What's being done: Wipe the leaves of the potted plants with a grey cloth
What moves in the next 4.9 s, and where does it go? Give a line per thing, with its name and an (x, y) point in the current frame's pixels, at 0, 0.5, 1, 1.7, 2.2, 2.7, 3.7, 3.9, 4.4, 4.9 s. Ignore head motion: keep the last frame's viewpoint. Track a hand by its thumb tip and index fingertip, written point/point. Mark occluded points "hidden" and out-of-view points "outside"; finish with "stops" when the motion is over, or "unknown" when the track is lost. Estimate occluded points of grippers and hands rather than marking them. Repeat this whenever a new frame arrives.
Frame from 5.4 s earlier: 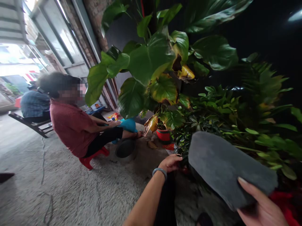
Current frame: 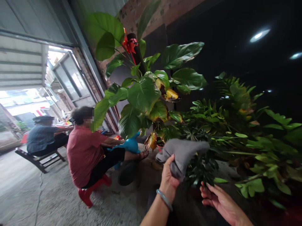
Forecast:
grey cloth: (182, 155) (187, 156) (180, 155) (177, 144) (181, 148) (190, 173) (203, 191) (200, 195) (185, 177) (190, 178)
left hand: (175, 156)/(177, 155) (173, 155)/(174, 155) (165, 153)/(166, 152) (171, 150)/(175, 147) (168, 151)/(169, 151) (173, 165)/(175, 168) (211, 206)/(202, 193) (201, 206)/(198, 195) (189, 179)/(184, 173) (193, 183)/(189, 176)
right hand: (205, 185)/(202, 186) (206, 185)/(200, 184) (207, 184)/(202, 185) (210, 186)/(205, 186) (209, 185)/(207, 187) (214, 189)/(213, 188) (211, 189)/(212, 191) (210, 192)/(212, 190) (211, 189)/(212, 192) (212, 187)/(212, 189)

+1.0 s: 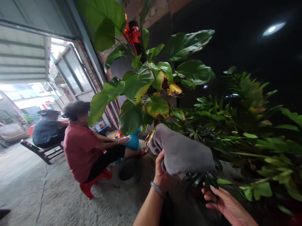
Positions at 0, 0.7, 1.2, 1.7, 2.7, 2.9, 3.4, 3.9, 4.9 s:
grey cloth: (182, 153) (179, 141) (183, 146) (192, 172) (204, 191) (201, 196) (186, 176) (191, 177) (178, 146)
left hand: (165, 150)/(167, 149) (172, 148)/(177, 144) (169, 149)/(170, 148) (174, 163)/(175, 166) (213, 208)/(204, 193) (202, 208)/(200, 195) (190, 178)/(185, 172) (195, 183)/(190, 175) (180, 156)/(180, 156)
right hand: (209, 185)/(204, 185) (213, 187)/(207, 186) (211, 186)/(209, 187) (217, 190)/(215, 189) (214, 190)/(215, 192) (212, 193)/(214, 191) (214, 190)/(214, 193) (215, 188)/(214, 190) (216, 188)/(214, 190)

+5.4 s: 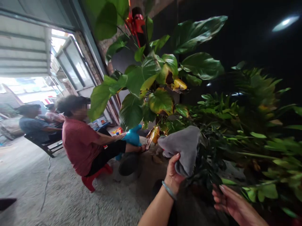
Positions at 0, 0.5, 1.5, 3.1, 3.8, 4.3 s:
grey cloth: (182, 148) (190, 155) (197, 190) (199, 176) (202, 181) (197, 174)
left hand: (182, 156)/(185, 155) (184, 163)/(190, 161) (185, 191)/(193, 188) (194, 178)/(196, 177) (192, 183)/(195, 185) (194, 176)/(196, 177)
right hand: (221, 187)/(215, 186) (223, 189)/(217, 187) (224, 189)/(221, 189) (226, 191)/(223, 191) (229, 193)/(224, 191) (227, 192)/(224, 190)

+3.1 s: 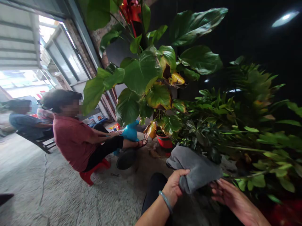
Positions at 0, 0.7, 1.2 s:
left hand: (189, 170)/(191, 170) (187, 175)/(189, 177) (189, 169)/(190, 170)

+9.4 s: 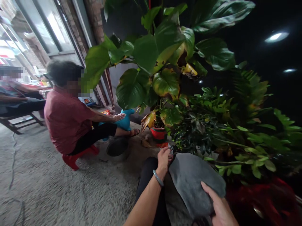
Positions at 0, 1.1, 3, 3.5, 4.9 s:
grey cloth: (196, 182) (191, 164) (195, 158) (196, 165) (193, 145)
right hand: (201, 181)/(202, 183) (185, 165)/(187, 171) unknown

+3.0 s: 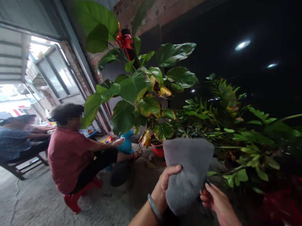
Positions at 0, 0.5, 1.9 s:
grey cloth: (187, 171) (191, 178) (186, 157)
left hand: (180, 169)/(189, 172) (184, 176)/(191, 178) (183, 161)/(188, 162)

